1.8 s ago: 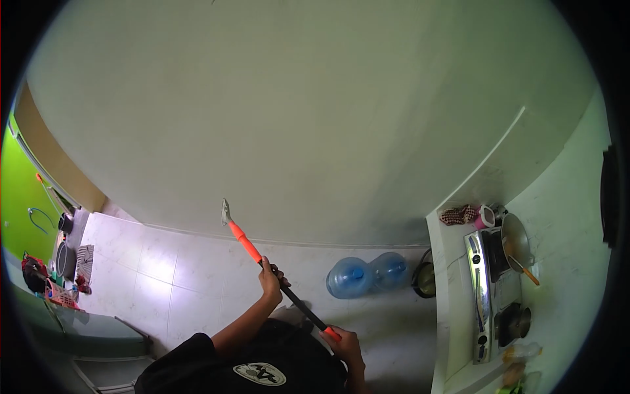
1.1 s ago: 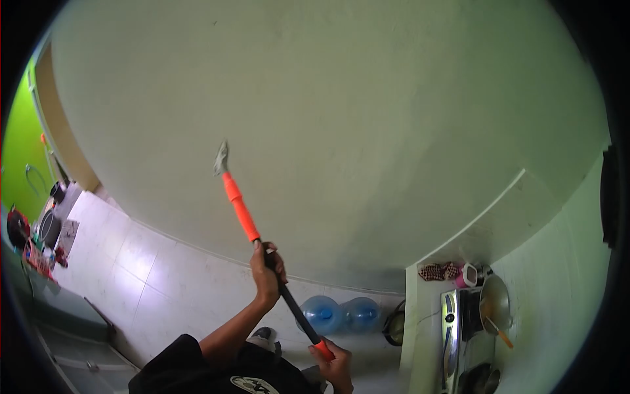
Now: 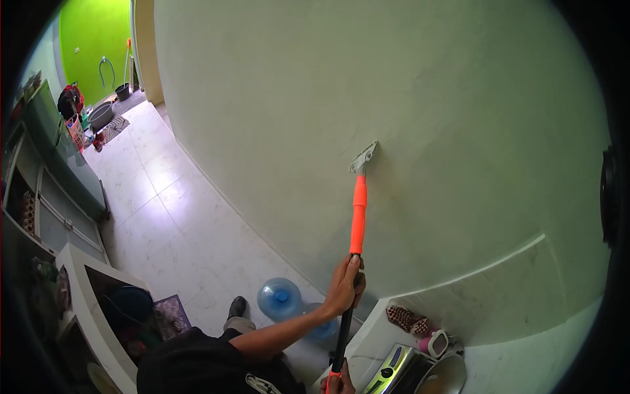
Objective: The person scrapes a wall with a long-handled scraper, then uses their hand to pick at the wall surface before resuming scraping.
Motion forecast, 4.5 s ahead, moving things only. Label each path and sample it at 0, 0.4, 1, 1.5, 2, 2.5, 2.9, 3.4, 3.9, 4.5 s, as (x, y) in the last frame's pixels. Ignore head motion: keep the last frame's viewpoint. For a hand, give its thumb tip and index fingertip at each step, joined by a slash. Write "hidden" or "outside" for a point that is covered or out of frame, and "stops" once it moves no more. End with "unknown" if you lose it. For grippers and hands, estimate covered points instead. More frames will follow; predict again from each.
long orange and black scraper: (354, 270) (357, 252) (359, 256) (353, 256) (355, 266) (348, 254) (350, 262) (347, 249) (350, 264) (347, 268)
left hand: (354, 253)/(362, 266) (357, 237)/(365, 251) (359, 243)/(367, 258) (357, 244)/(362, 262) (355, 245)/(360, 262) (352, 239)/(355, 257) (352, 241)/(356, 259) (350, 235)/(354, 252) (349, 238)/(353, 256) (349, 244)/(353, 258)
right hand: (336, 374)/(327, 375) (342, 363)/(333, 368) (351, 363)/(344, 369) (339, 366)/(333, 373) (336, 367)/(332, 370) (335, 362)/(331, 365) (338, 361)/(333, 359) (335, 357)/(330, 358) (336, 361)/(330, 363) (331, 364)/(328, 358)

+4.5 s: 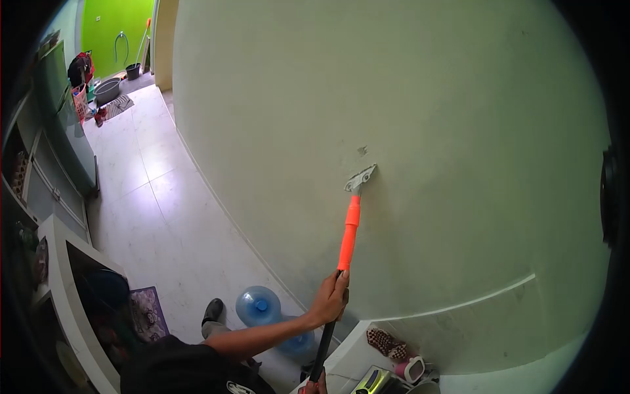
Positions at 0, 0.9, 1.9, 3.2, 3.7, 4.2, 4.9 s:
long orange and black scraper: (339, 288) (347, 286) (351, 283) hidden hidden (197, 280) (209, 243)
left hand: (346, 265)/(347, 279) (356, 270)/(355, 286) (359, 257)/(359, 273) unknown
right hand: (310, 381)/(308, 375) (308, 379)/(303, 375) (324, 374)/(324, 367) unknown

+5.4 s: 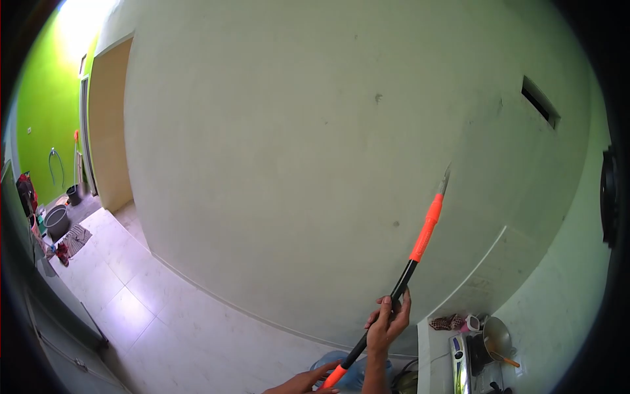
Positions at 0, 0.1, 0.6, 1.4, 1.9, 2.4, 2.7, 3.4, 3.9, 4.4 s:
long orange and black scraper: (406, 276) (409, 268) (424, 216) (430, 178) (433, 176) (440, 171) (443, 169) (443, 176) (446, 177) (447, 185)
left hand: (335, 392)/(335, 364) (340, 385)/(343, 359) (374, 306)/(373, 284) (395, 254)/(393, 227) (402, 254)/(398, 228) (410, 253)/(407, 226) (417, 251)/(411, 224) (417, 257)/(413, 226) (427, 255)/(419, 224) (427, 271)/(421, 239)
right hand: (390, 297)/(401, 284) (391, 291)/(403, 278) (432, 200)/(428, 197) (443, 142)/(454, 135) (444, 137)/(456, 130) (449, 132)/(461, 125) (451, 132)/(463, 125) (450, 133)/(462, 125) (452, 130)/(457, 127) (451, 139)/(462, 128)

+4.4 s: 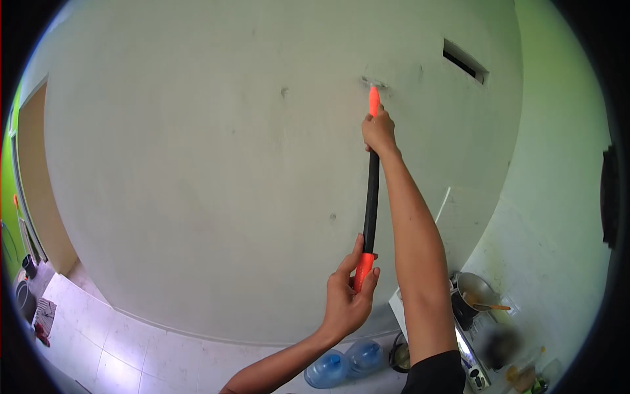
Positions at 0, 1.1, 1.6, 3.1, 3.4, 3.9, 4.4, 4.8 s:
long orange and black scraper: (374, 169) (373, 150) (352, 154) (359, 150) (361, 143) (314, 223) (314, 227) (313, 217)
left hand: (374, 271)/(357, 237) (367, 250)/(350, 217) (349, 250)/(340, 224) (364, 237)/(357, 219) (361, 229)/(356, 211) (295, 308)/(301, 296) (303, 319)/(306, 307) (299, 309)/(304, 301)
right hand: (369, 118)/(380, 104) (369, 103)/(381, 92) (351, 95)/(361, 86) (353, 90)/(361, 83) (356, 87)/(365, 80) (316, 171)/(334, 158) (312, 183)/(329, 167) (313, 177)/(330, 160)

